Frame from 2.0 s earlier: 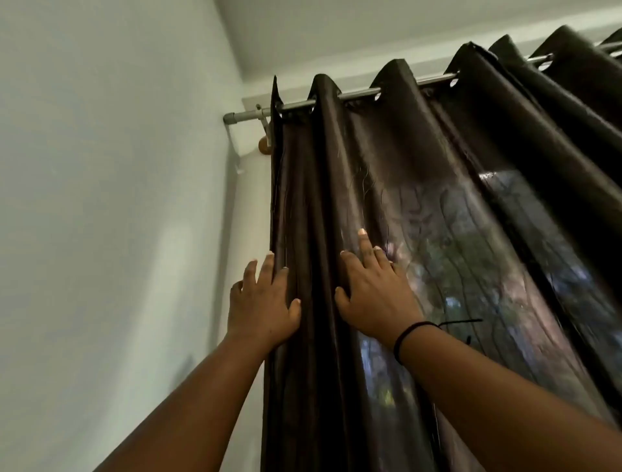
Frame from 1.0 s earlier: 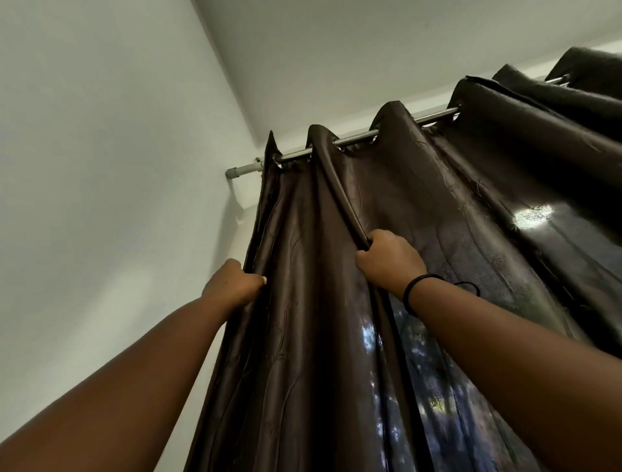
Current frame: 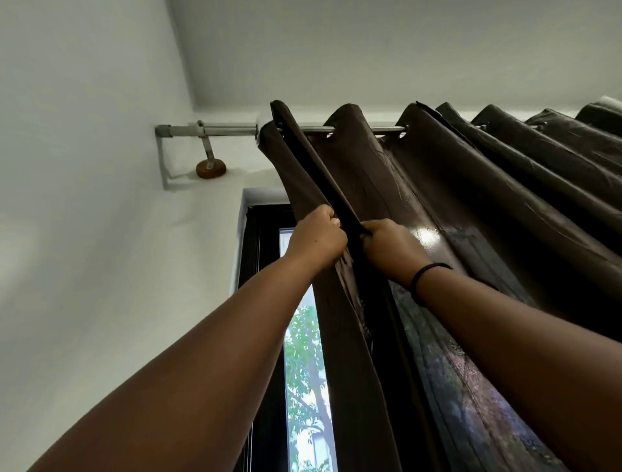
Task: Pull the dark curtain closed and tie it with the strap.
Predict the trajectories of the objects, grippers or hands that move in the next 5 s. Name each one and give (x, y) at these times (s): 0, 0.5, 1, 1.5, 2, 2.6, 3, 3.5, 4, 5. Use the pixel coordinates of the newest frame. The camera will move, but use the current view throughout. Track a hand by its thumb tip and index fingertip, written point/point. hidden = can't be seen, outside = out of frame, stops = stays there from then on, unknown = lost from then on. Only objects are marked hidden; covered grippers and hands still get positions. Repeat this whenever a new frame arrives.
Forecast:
dark brown curtain panel: (398, 326) (323, 325) (328, 320) (377, 300) (350, 290) (349, 298) (424, 290) (468, 278) (424, 287) (372, 301)
left hand: (337, 219)/(336, 219) (249, 222)/(250, 222) (279, 232)/(246, 216) (314, 220)/(296, 222) (300, 210)/(294, 220) (317, 215)/(296, 236) (357, 221)/(353, 230) (414, 214)/(394, 223) (380, 229)/(347, 215) (362, 229)/(331, 214)
right hand: (362, 233)/(348, 235) (276, 245)/(276, 247) (287, 228)/(293, 242) (408, 224)/(413, 218) (358, 216)/(357, 223) (322, 237)/(319, 246) (386, 239)/(392, 247) (452, 202)/(459, 216) (438, 215)/(443, 219) (348, 201)/(345, 206)

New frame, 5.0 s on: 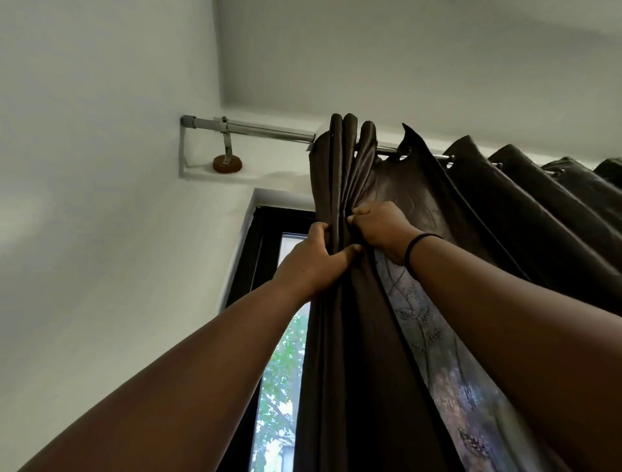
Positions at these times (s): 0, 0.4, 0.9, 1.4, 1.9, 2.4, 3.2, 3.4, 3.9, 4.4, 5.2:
dark brown curtain panel: (360, 316) (402, 327) (400, 319) (340, 319) (330, 336) (348, 388) outside outside outside hidden hidden
left hand: (361, 244)/(333, 225) (389, 248)/(340, 221) (399, 236)/(334, 219) (347, 211)/(320, 226) (368, 220)/(313, 210) (364, 309)/(308, 266) outside unknown
right hand: (352, 216)/(349, 220) (421, 236)/(425, 239) (440, 249)/(441, 255) (354, 209)/(344, 214) (339, 222)/(337, 247) (342, 293)/(375, 282) outside outside unknown

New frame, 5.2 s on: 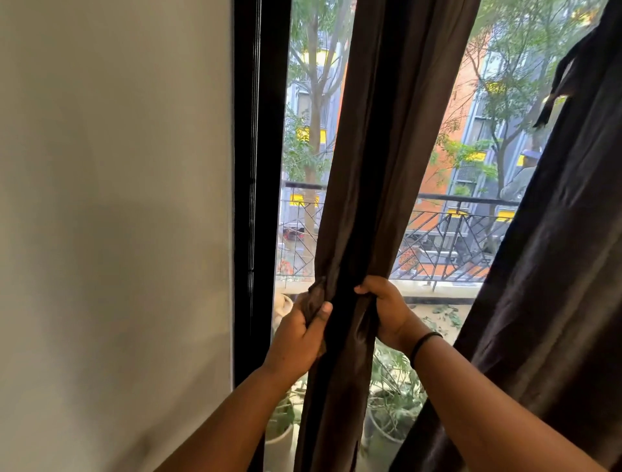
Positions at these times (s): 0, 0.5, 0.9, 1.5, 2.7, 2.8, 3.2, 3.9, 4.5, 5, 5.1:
dark brown curtain panel: (360, 234) (350, 230) (367, 223) (354, 227) (383, 242) (369, 239) (344, 227) (335, 224) (369, 231) (346, 228) (357, 226)
brown fabric strap with white tag: (315, 297) (320, 288) (329, 278) (330, 304) (348, 305) (336, 305) (338, 308) (342, 314) (383, 303) (360, 305) (363, 299)
left hand: (332, 304)/(328, 293) (330, 294)/(329, 280) (327, 285)/(321, 293) (376, 312)/(374, 321) (338, 295)/(343, 282) (327, 289)/(328, 278) (372, 306)/(339, 275) (345, 276)/(359, 270) (381, 297)/(397, 295) (378, 289)/(344, 265) (355, 271)/(308, 230)
right hand: (355, 292)/(337, 289) (328, 276)/(318, 275) (343, 252)/(343, 260) (342, 274)/(319, 288) (380, 354)/(355, 341) (364, 358)/(341, 344) (307, 323)/(310, 304) (374, 342)/(374, 328) (393, 299)/(392, 298) (376, 303)/(391, 300) (369, 300)/(384, 296)

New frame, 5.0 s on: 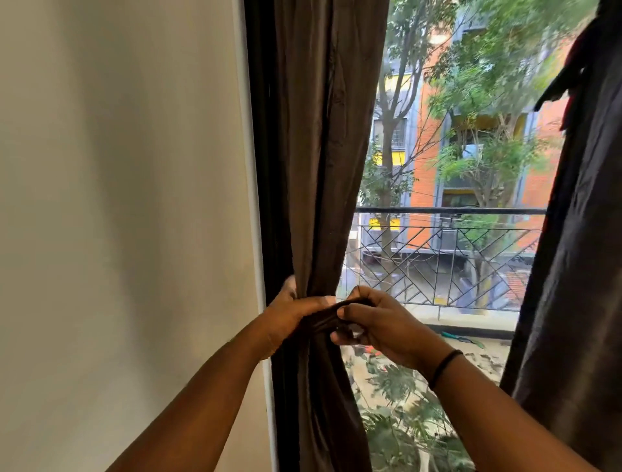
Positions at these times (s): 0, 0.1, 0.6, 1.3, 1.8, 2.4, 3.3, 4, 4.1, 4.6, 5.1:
dark brown curtain panel: (318, 248) (323, 246) (317, 252) (349, 239) (360, 240) (354, 246) (341, 251) (337, 249) (337, 248) (339, 245) (334, 251)
brown fabric strap with white tag: (326, 315) (328, 311) (324, 311) (361, 287) (368, 295) (350, 298) (335, 315) (336, 324) (335, 320) (336, 320) (331, 319)
left hand: (339, 302)/(324, 281) (317, 285)/(278, 251) (314, 313)/(334, 290) (351, 288)/(355, 276) (369, 307)/(376, 291) (350, 292)/(364, 291) (340, 319)/(353, 315) (340, 325)/(351, 313) (338, 320)/(350, 312) (349, 327)/(347, 312) (327, 324)/(336, 321)
right hand: (339, 315)/(349, 312) (335, 311)/(345, 308) (322, 313)/(327, 308) (356, 303)/(353, 302) (367, 306)/(359, 294) (365, 303)/(362, 299) (335, 325)/(341, 302) (340, 327)/(337, 314) (335, 322)/(335, 308) (342, 319)/(340, 308) (336, 323)/(328, 311)

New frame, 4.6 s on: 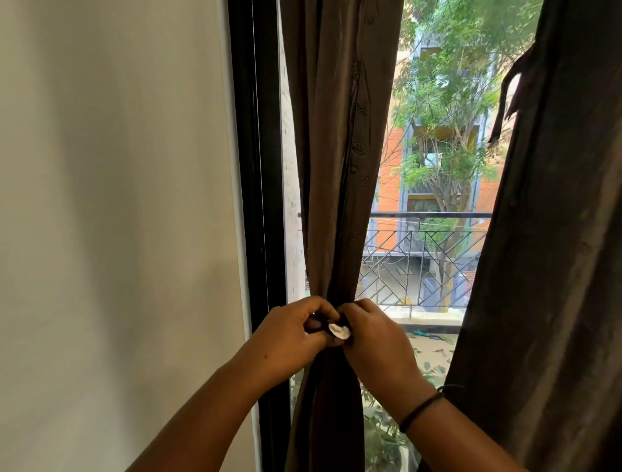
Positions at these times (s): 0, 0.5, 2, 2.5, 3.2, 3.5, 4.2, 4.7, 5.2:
dark brown curtain panel: (333, 253) (328, 259) (329, 264) (334, 266) (322, 259) (321, 259) (328, 262) (329, 265) (322, 294)
brown fabric strap with white tag: (333, 327) (329, 327) (333, 339) (332, 340) (320, 322) (316, 313) (326, 313) (321, 314) (321, 314)
left hand: (347, 334)/(345, 319) (324, 332)/(334, 329) (321, 354)/(339, 334) (329, 372)/(337, 356) (319, 336)/(321, 342) (318, 322)/(304, 325) (328, 330)/(318, 354) (276, 339)/(290, 341) (297, 379)/(300, 375)
right hand: (337, 325)/(335, 315) (332, 330)/(324, 318) (333, 323)/(337, 331) (354, 297)/(355, 307) (346, 283)/(342, 290) (324, 307)/(328, 302) (339, 295)/(335, 300) (345, 326)/(332, 339) (327, 378)/(314, 377)

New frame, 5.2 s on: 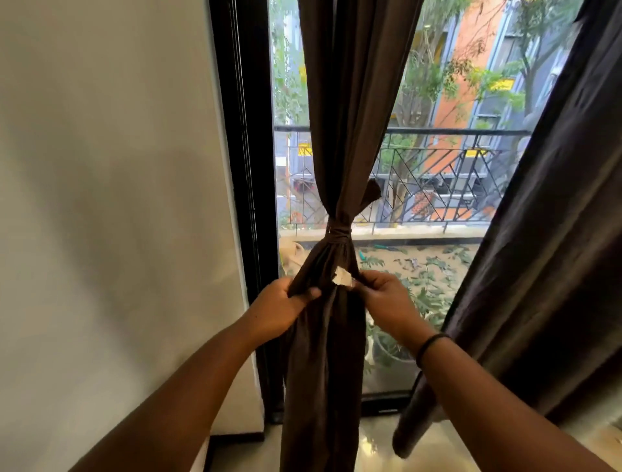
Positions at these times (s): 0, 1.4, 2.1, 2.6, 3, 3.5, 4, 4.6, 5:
dark brown curtain panel: (340, 200) (334, 245) (329, 274) (322, 279) (313, 284) (331, 257) (348, 174) (371, 52) outside
left hand: (318, 286)/(317, 283) (291, 285)/(293, 293) (320, 323)/(318, 326) (305, 360)/(300, 353) (259, 339)/(254, 332) (315, 335)/(299, 307) (333, 197)/(320, 184) (345, 96)/(349, 113) (306, 121)/(316, 116)
right hand: (348, 283)/(338, 282) (381, 284)/(369, 265) (349, 324)/(343, 320) (354, 356)/(355, 361) (377, 335)/(374, 336) (335, 344)/(340, 306) (346, 248)/(361, 203) (382, 86)/(372, 109) (334, 96)/(322, 105)

